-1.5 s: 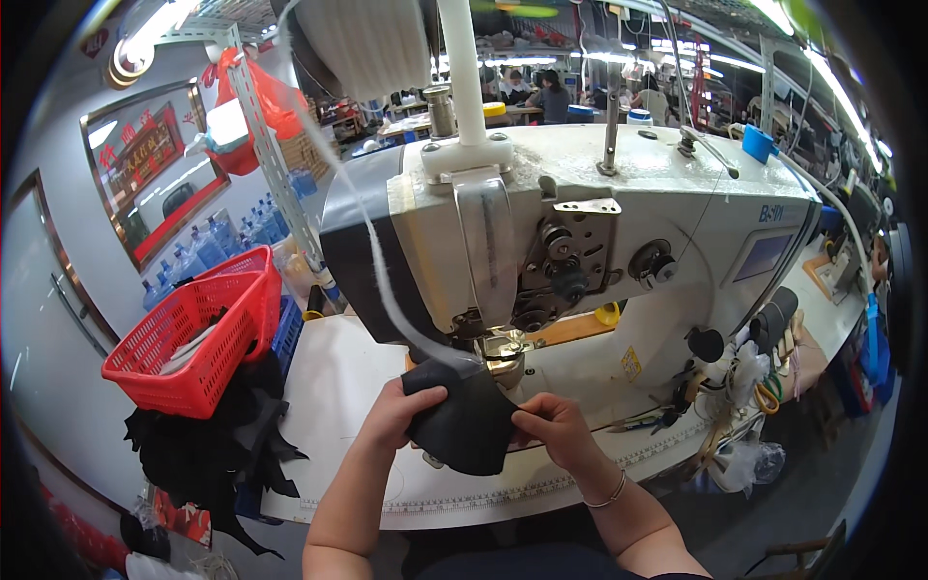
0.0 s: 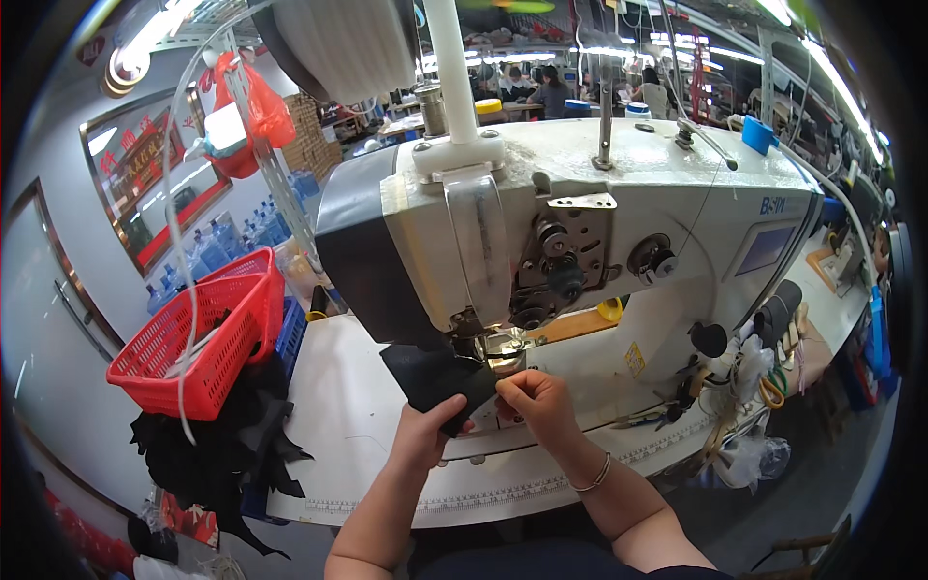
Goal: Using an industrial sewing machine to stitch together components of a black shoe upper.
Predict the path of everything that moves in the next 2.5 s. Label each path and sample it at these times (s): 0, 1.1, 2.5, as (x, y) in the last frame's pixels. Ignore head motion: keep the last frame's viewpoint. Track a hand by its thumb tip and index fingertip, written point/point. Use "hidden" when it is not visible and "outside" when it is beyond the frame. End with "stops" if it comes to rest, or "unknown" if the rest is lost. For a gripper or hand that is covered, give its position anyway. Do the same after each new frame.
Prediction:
black shoe upper piece: (439, 383) (436, 365) (438, 303)
left hand: (460, 399)/(457, 381) (449, 355)/(449, 348) (435, 279)/(434, 267)
right hand: (501, 386)/(499, 393) (535, 423)/(532, 427) (510, 472)/(513, 467)

